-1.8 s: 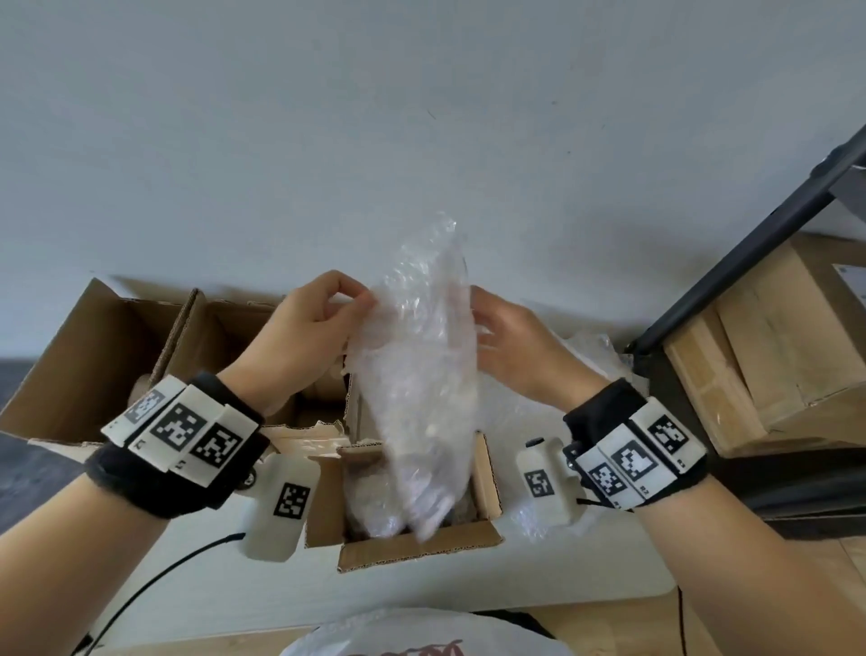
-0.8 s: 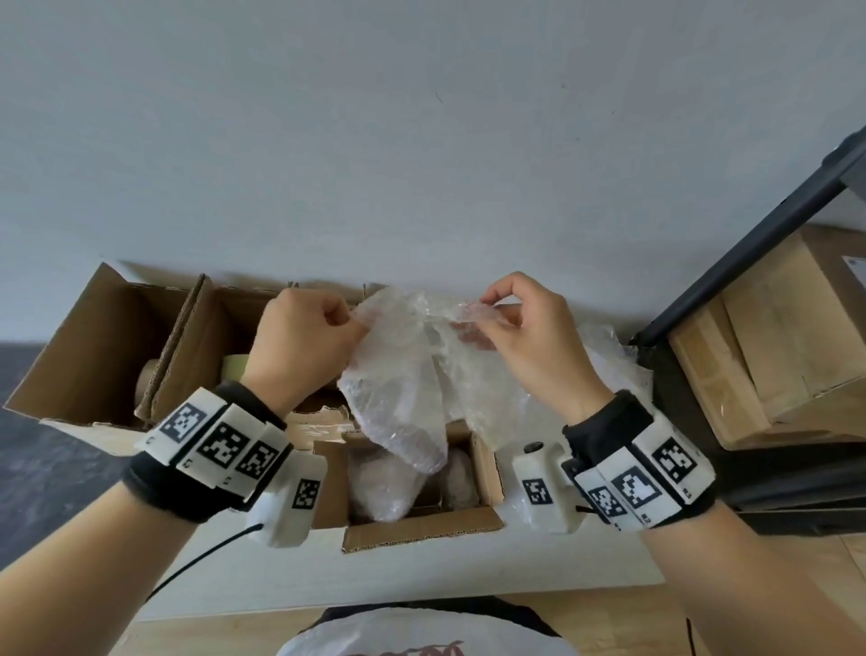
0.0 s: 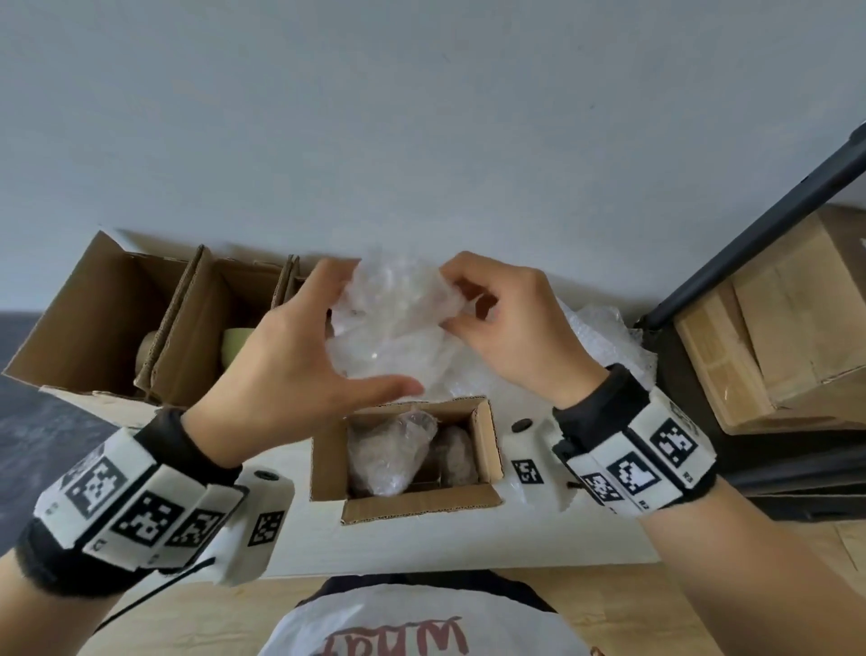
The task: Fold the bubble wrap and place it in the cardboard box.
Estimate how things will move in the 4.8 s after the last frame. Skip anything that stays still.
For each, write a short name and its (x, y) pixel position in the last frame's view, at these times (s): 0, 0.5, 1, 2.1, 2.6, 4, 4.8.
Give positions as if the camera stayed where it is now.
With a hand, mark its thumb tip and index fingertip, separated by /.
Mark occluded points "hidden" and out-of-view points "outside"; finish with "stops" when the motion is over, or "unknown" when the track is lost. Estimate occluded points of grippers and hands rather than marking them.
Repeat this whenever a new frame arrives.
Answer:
bubble wrap sheet: (396, 325) (396, 388) (421, 372) (411, 452) (428, 439) (415, 448) (413, 452)
left hand: (418, 379)/(375, 286) (371, 376)/(351, 310) (352, 360)/(333, 354) (393, 433)/(386, 435) (376, 468)/(404, 448) (391, 490)/(407, 461) (365, 500)/(372, 487)
right hand: (430, 312)/(427, 301) (442, 350)/(443, 337) (486, 347)/(490, 324) (431, 442)/(428, 407) (472, 432)/(466, 418) (448, 463)/(439, 411) (470, 461)/(445, 436)

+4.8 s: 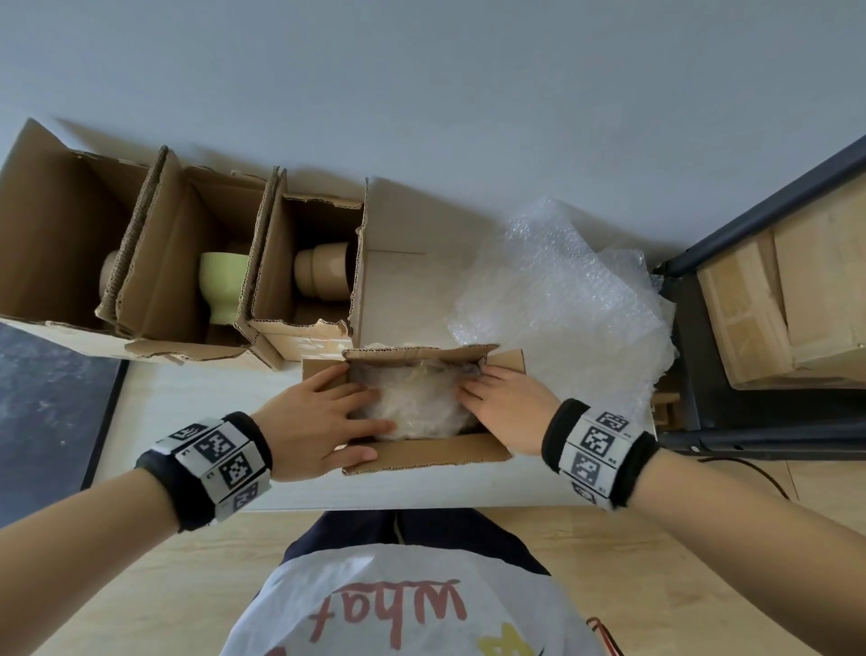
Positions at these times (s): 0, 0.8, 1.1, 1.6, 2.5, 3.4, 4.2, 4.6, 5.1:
left hand: (367, 449)/(373, 433) (351, 440)/(349, 425) (364, 430)/(352, 415) (276, 430)/(298, 386) (396, 462)/(405, 439) (284, 430)/(299, 394) (350, 433)/(357, 404) (350, 434)/(347, 397) (356, 431)/(371, 391)
right hand: (477, 410)/(451, 383) (495, 411)/(455, 404) (485, 404)/(460, 373) (548, 399)/(523, 364) (457, 438)/(412, 430) (535, 416)/(514, 376) (479, 427)/(474, 389) (475, 425)/(494, 338) (479, 423)/(476, 386)

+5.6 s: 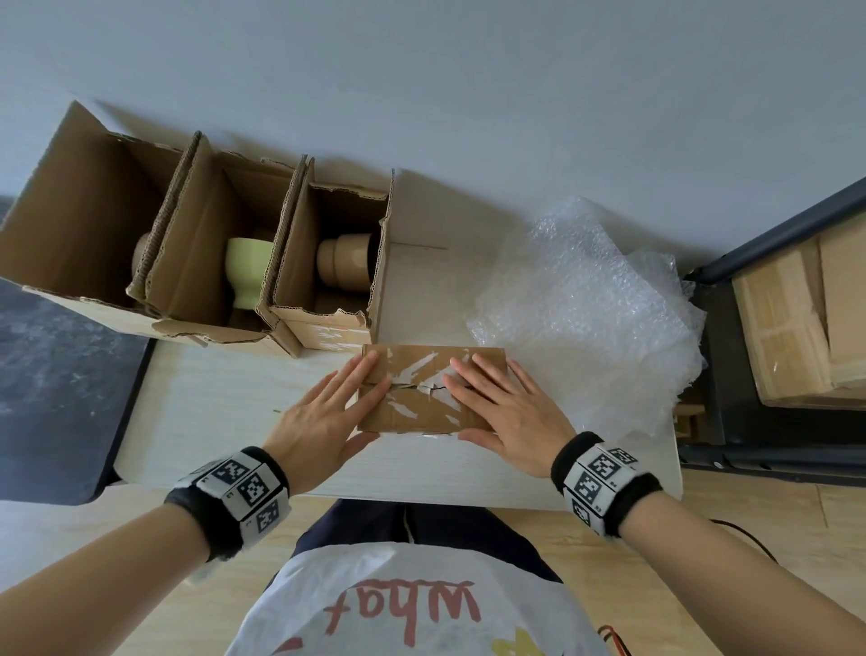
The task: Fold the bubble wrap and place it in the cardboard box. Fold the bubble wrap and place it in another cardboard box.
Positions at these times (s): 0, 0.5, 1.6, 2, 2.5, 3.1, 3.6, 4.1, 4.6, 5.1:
small cardboard box with torn tape marks: (432, 390) (443, 382) (465, 241) (479, 245) (444, 246) (452, 244) (443, 247) (455, 256) (443, 266) (441, 257)
narrow open cardboard box: (334, 257) (334, 257) (334, 257) (334, 257) (334, 257) (334, 257) (338, 263) (334, 317) (312, 377) (308, 387)
tan ceramic mug: (345, 262) (345, 262) (345, 262) (345, 262) (345, 262) (345, 262) (349, 262) (343, 304) (330, 354) (334, 364)
left hand: (382, 430)/(387, 378) (388, 420)/(388, 353) (481, 253)/(507, 192) (447, 265)/(450, 204) (424, 267)/(441, 219) (420, 275)/(442, 227) (299, 368)/(321, 341) (296, 446)/(315, 399) (271, 454)/(276, 458) (239, 447)/(222, 442)
right hand: (459, 432)/(448, 374) (475, 428)/(508, 349) (514, 277)/(508, 256) (509, 278)/(522, 243) (474, 269)/(475, 226) (471, 275)/(471, 228) (438, 265)/(430, 232) (361, 282)/(384, 249) (468, 287)/(477, 231) (478, 263)/(507, 240)

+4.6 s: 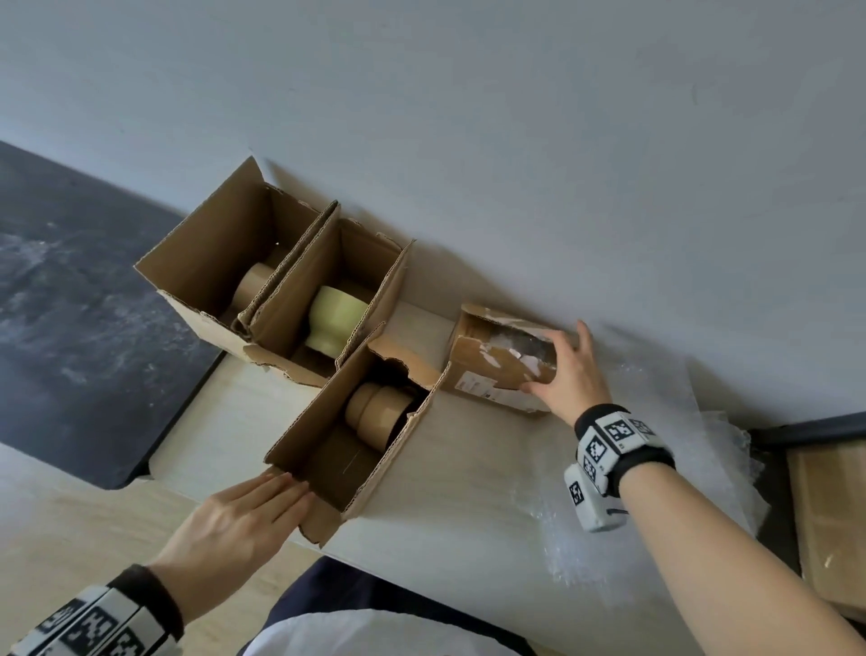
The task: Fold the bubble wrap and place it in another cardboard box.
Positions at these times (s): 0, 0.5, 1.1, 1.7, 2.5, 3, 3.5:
bubble wrap sheet: (517, 346) (515, 332) (454, 302) stops
small cardboard box with torn tape marks: (503, 361) (505, 352) (448, 324) (486, 340) stops
narrow open cardboard box: (359, 433) (349, 439) (360, 454) (432, 445) (480, 471) (474, 464) (465, 455)
tan ceramic mug: (379, 414) (377, 423) (390, 440) (459, 445) (488, 467) (488, 467) (474, 457)
left hand: (308, 502)/(307, 505) (278, 484)/(261, 473) (276, 482)/(282, 472) (358, 444)/(363, 432) (415, 509)/(441, 439) (427, 516)/(417, 380) (418, 509)/(418, 385)
right hand: (522, 387)/(542, 338) (537, 368)/(569, 353) (495, 340)/(504, 334) (506, 446)/(525, 425) (557, 523)/(563, 487) (538, 490)/(539, 463) (457, 471)/(510, 441)

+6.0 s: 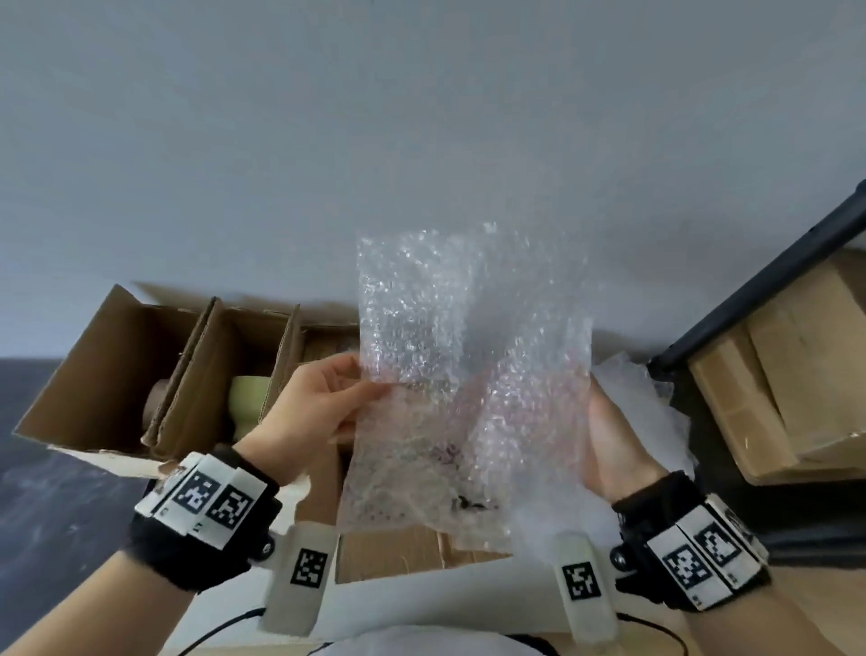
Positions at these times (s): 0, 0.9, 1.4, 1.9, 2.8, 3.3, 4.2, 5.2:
bubble wrap sheet: (471, 385) (422, 425) (386, 424) (397, 380) (366, 455) (362, 480) (369, 487) (369, 487)
bubble wrap sheet: hidden hidden hidden hidden hidden hidden (571, 429) (566, 454)
left hand: (389, 382)/(398, 369) (334, 377)/(355, 398) (380, 382)/(393, 360) (406, 459)/(418, 435) (368, 547)/(328, 452) (366, 545)/(331, 454) (361, 531)/(352, 516) (369, 540)/(357, 518)
right hand: (549, 361)/(510, 372) (521, 420)/(495, 412) (436, 386)/(431, 364) (437, 367)/(423, 378) (396, 483)/(391, 476) (374, 506)/(364, 487) (507, 436)/(502, 425) (600, 459)/(601, 463)

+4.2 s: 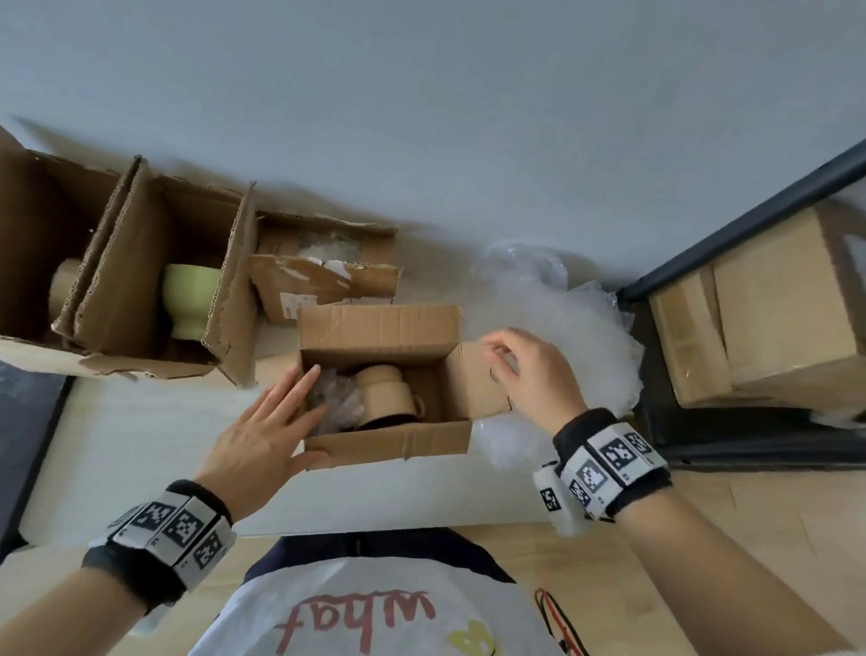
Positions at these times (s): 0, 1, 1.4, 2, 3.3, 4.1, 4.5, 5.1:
bubble wrap sheet: (555, 352) (539, 375) (594, 354) (522, 336) (417, 368) (355, 344) (342, 367) (323, 380)
left hand: (334, 439)/(318, 424) (340, 447)/(324, 426) (409, 406)/(411, 349) (439, 278)/(444, 292) (386, 288)/(394, 307) (316, 433)/(301, 369) (321, 443)/(291, 372) (321, 439)/(294, 371)
right hand: (490, 354)/(484, 343) (564, 382)/(565, 385) (629, 332)/(627, 328) (578, 336)/(535, 316) (433, 360)/(446, 361) (402, 366)/(399, 359) (348, 393)/(348, 384) (340, 412)/(332, 398)

